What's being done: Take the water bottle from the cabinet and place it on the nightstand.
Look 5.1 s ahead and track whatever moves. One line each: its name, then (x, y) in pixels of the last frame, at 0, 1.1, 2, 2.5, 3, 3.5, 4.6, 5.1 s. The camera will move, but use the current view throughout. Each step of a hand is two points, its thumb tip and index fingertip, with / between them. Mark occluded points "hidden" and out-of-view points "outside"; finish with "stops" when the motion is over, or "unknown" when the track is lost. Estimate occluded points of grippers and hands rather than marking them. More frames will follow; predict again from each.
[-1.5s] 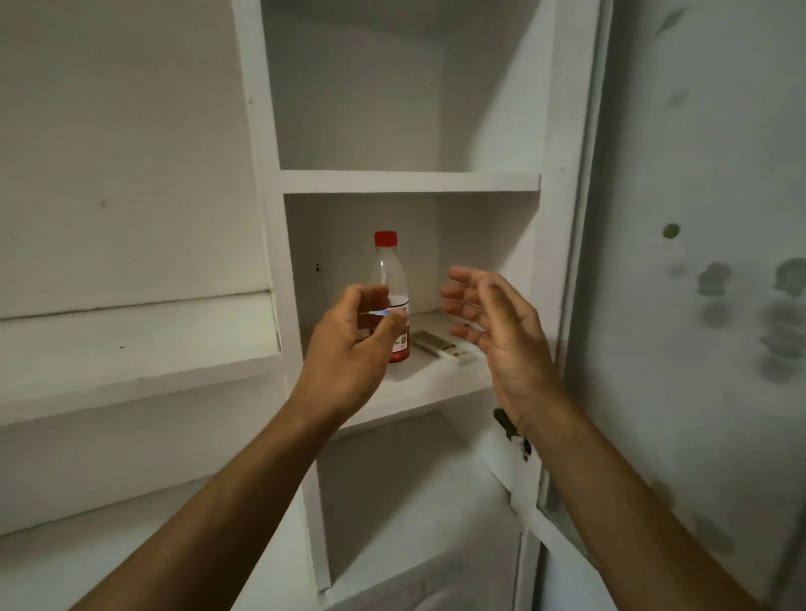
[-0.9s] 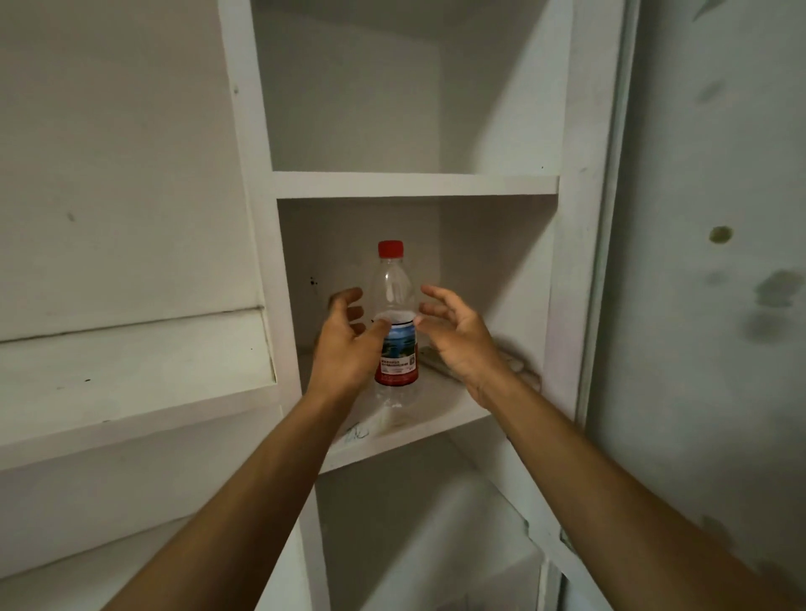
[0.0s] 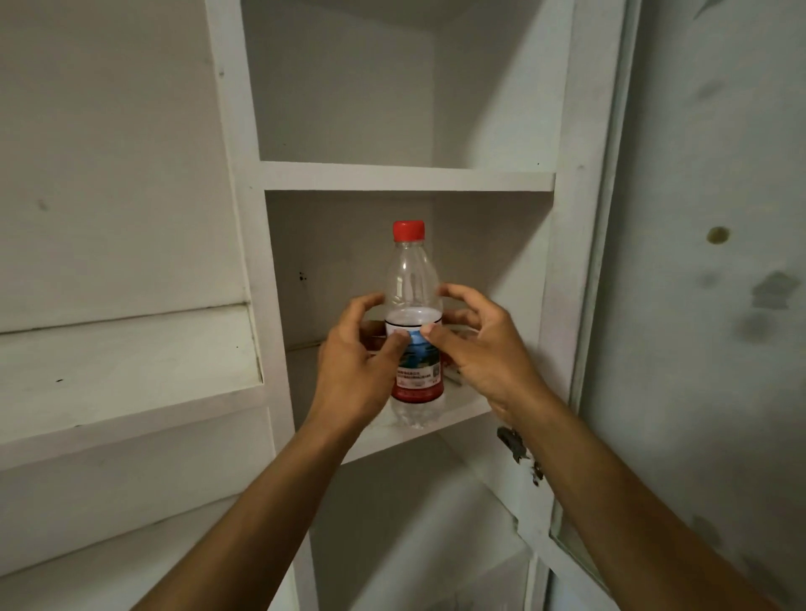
clear water bottle with red cap: (414, 325) (316, 287) hidden hidden hidden hidden hidden hidden
left hand: (402, 328)/(388, 290) (298, 297)/(270, 242) unknown
right hand: (421, 325)/(431, 283) (341, 294)/(344, 239) unknown

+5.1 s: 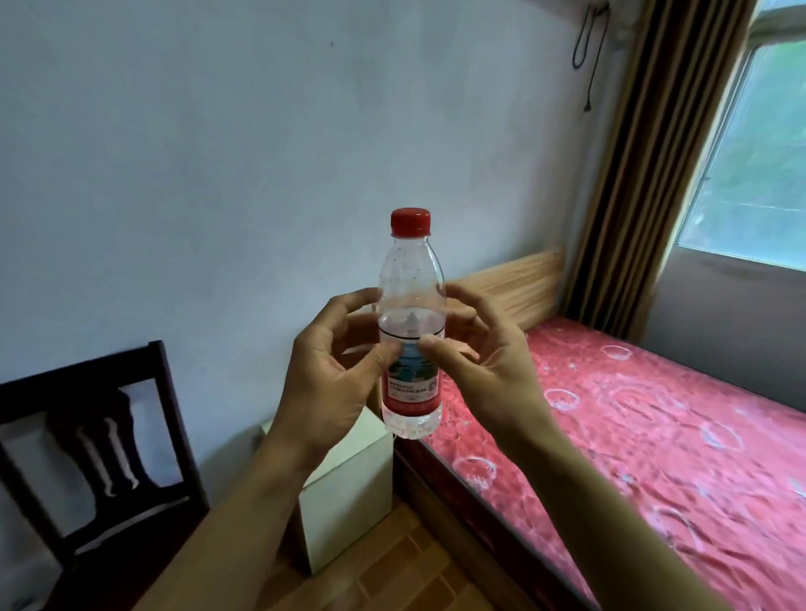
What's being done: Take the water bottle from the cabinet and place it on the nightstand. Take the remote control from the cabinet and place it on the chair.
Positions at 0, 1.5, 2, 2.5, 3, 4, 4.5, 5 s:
clear water bottle with red cap: (412, 326) (295, 276) (275, 336) (279, 385) (282, 403) stops
left hand: (397, 341)/(386, 293) (293, 281)/(287, 272) (276, 340)/(269, 332) (281, 388)/(274, 380) (285, 408)/(277, 401) (257, 336)/(259, 341) (249, 263)/(254, 263) (254, 217)/(264, 218)
right hand: (424, 339)/(440, 288) (301, 286)/(302, 271) (281, 343)/(285, 333) (282, 395)/(286, 384) (285, 410)/(287, 400) (288, 328)/(288, 328) (285, 262)/(287, 259) (307, 204)/(303, 203)

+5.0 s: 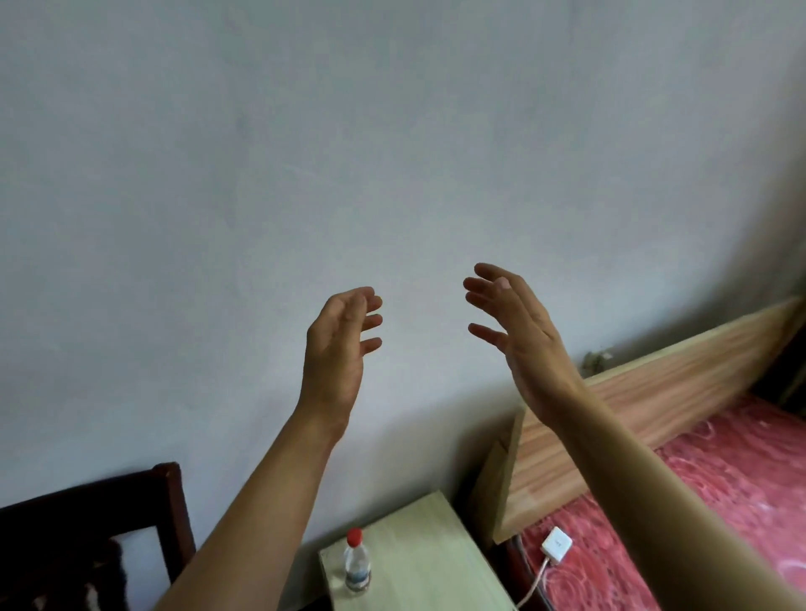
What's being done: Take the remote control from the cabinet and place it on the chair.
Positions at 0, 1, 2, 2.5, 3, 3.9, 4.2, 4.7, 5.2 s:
left hand: (354, 298)/(375, 296) outside outside unknown
right hand: (499, 283)/(474, 267) outside unknown

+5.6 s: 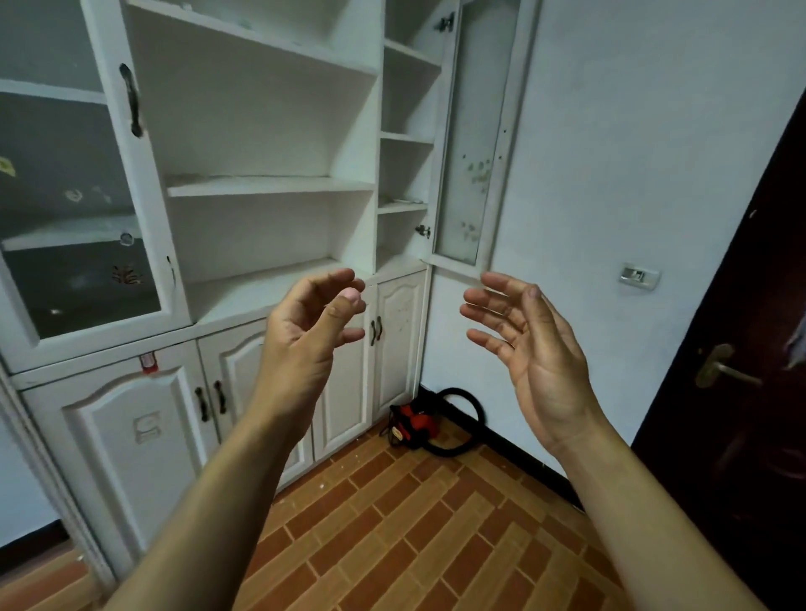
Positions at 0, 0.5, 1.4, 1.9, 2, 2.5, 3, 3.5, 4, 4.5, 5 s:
white remote control with colored buttons: hidden (399, 199) (399, 199) (399, 199) (399, 199) (399, 199) (399, 199) (399, 199) (399, 199) (400, 197) (403, 182)
left hand: (348, 294)/(353, 276) (377, 268)/(374, 256) (401, 213)/(400, 207) (403, 205)/(404, 200) (406, 205)/(407, 200) (429, 195)/(428, 192) (417, 185)/(416, 182) (403, 180)/(404, 179) (401, 177)/(402, 178) (400, 186)/(403, 188) (405, 185)/(402, 181)
right hand: (527, 278)/(481, 276) (484, 255)/(456, 251) (464, 205)/(451, 206) (453, 197)/(444, 196) (454, 195)/(445, 195) (466, 190)/(456, 188) (448, 174)/(442, 178) (432, 170)/(425, 171) (407, 187)/(407, 183) (403, 200)/(402, 201) (403, 188)/(406, 182)

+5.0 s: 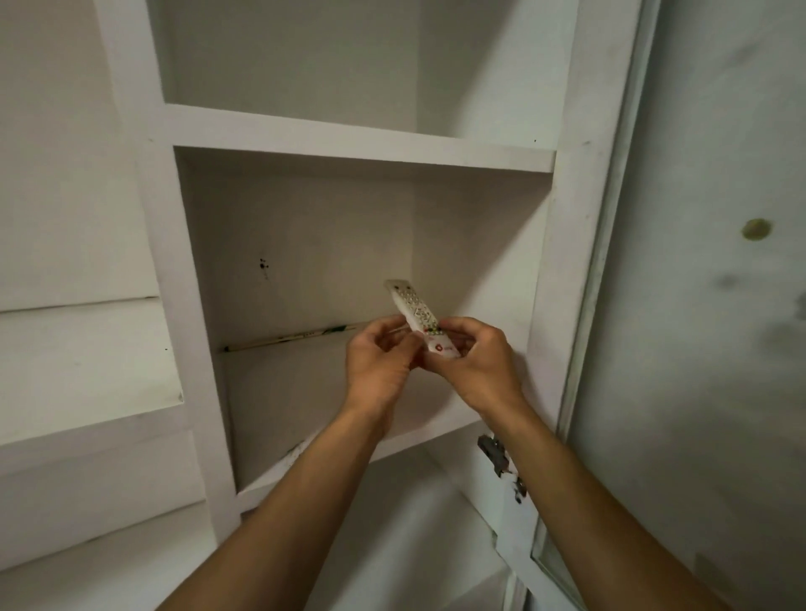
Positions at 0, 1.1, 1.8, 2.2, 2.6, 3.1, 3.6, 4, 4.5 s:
white remote control with colored buttons: (421, 317) (463, 304) outside hidden hidden hidden hidden hidden hidden
left hand: (419, 339)/(413, 321) (444, 350)/(444, 305) outside unknown
right hand: (410, 355)/(430, 325) (478, 356)/(490, 304) outside unknown

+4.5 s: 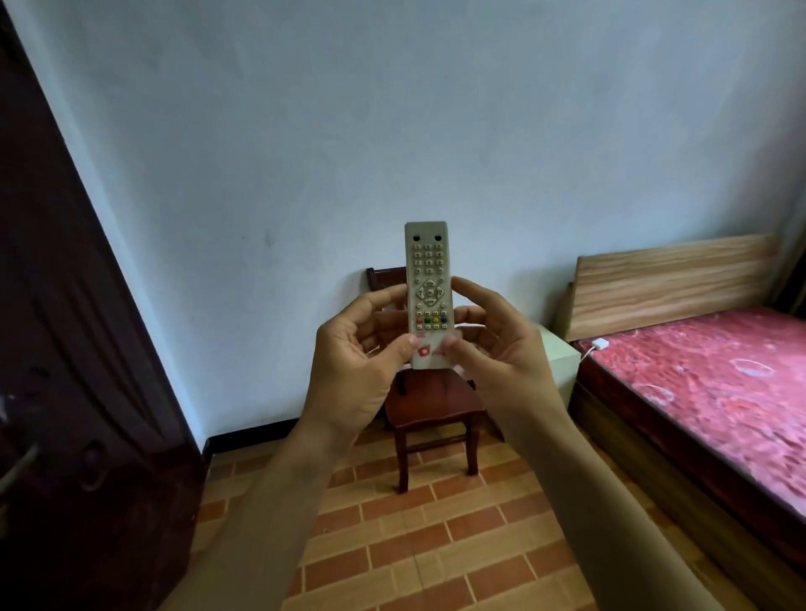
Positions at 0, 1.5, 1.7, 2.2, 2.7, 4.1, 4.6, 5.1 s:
white remote control with colored buttons: (429, 295) (476, 209) (474, 210) (437, 219) (425, 240) (416, 368) stops
left hand: (422, 336)/(414, 289) (473, 227)/(469, 210) (473, 225)/(468, 210) (436, 231)/(432, 219) (425, 250)/(421, 240) (416, 374)/(413, 369) (416, 379)/(416, 376) (412, 371)/(409, 371)
right hand: (443, 337)/(448, 280) (481, 229)/(483, 204) (481, 228)/(480, 206) (445, 232)/(442, 217) (432, 252)/(429, 238) (423, 378)/(420, 371) (425, 381)/(422, 378) (427, 373)/(425, 373)

